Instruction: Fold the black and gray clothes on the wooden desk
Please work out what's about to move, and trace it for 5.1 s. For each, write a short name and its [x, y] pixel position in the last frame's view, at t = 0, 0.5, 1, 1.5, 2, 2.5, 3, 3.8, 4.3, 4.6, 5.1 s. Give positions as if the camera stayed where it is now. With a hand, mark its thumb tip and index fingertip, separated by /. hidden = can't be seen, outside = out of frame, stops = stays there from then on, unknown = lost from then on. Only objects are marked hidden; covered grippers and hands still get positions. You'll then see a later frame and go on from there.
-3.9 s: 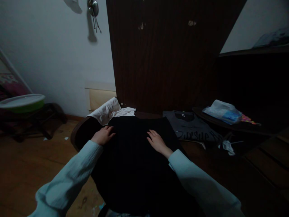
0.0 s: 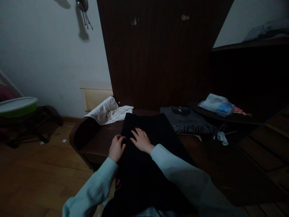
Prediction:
black T-shirt with pink print: [144, 162] [139, 157] [140, 156] [144, 156] [139, 154] [136, 153] [136, 155] [133, 155] [130, 154] stops
left hand: [123, 144]/[126, 139] [120, 136]/[123, 132] [142, 124]/[144, 125] [139, 131]/[140, 126] [133, 131]/[135, 127] [132, 131]/[137, 127] [135, 127]/[137, 123] [134, 122]/[136, 114] [129, 124]/[131, 116] stops
right hand: [131, 139]/[132, 131] [127, 131]/[129, 125] [132, 137]/[130, 133] [160, 122]/[162, 117] [152, 125]/[156, 121] [140, 120]/[140, 115] [150, 136]/[152, 136] [148, 196]/[137, 185] [124, 208]/[124, 192] [125, 204]/[125, 190] [124, 206]/[125, 193]

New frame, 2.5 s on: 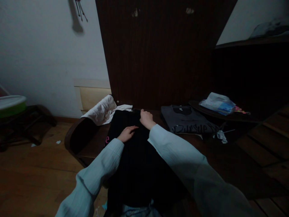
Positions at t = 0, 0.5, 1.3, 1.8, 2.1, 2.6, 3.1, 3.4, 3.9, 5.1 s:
black T-shirt with pink print: [138, 154] [138, 157] [135, 158] [132, 156] [132, 156] [132, 156] [132, 155] [131, 155] [133, 154] [141, 152]
left hand: [133, 132]/[138, 127] [136, 127]/[138, 123] [135, 122]/[136, 114] [130, 124]/[131, 115] [130, 123]/[130, 115] [130, 123]/[130, 114] [130, 124]/[130, 114] [131, 126]/[135, 119] [131, 126]/[132, 122] [141, 132]/[137, 125]
right hand: [141, 119]/[141, 114] [153, 136]/[155, 136] [154, 202]/[141, 190] [128, 216]/[127, 198] [130, 212]/[129, 196] [128, 214]/[129, 198] [128, 210]/[126, 193] [145, 149]/[140, 146] [137, 137]/[136, 131] [153, 132]/[153, 127]

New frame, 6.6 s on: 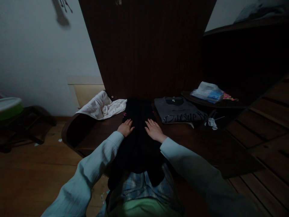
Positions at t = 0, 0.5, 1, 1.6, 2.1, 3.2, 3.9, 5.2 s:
black T-shirt with pink print: [138, 136] [140, 136] [140, 137] [142, 147] [141, 137] stops
left hand: [134, 127]/[133, 121] [133, 121]/[133, 117] [124, 166]/[118, 162] [110, 160]/[106, 162] [127, 160]/[131, 156] [141, 150]/[142, 153] [138, 156]/[137, 159] [143, 148]/[144, 151]
right hand: [146, 127]/[146, 121] [147, 121]/[146, 117] [159, 167]/[161, 164] [180, 167]/[183, 166] [159, 154]/[157, 152] [141, 120]/[143, 123] [137, 129]/[140, 131] [141, 109]/[140, 110]

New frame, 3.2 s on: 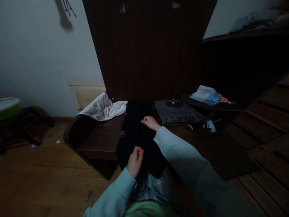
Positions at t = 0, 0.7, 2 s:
left hand: [142, 152]/[143, 154] [139, 157]/[138, 161] [144, 150]/[144, 152]
right hand: [142, 122]/[144, 125] [138, 131]/[140, 133] [141, 111]/[140, 112]

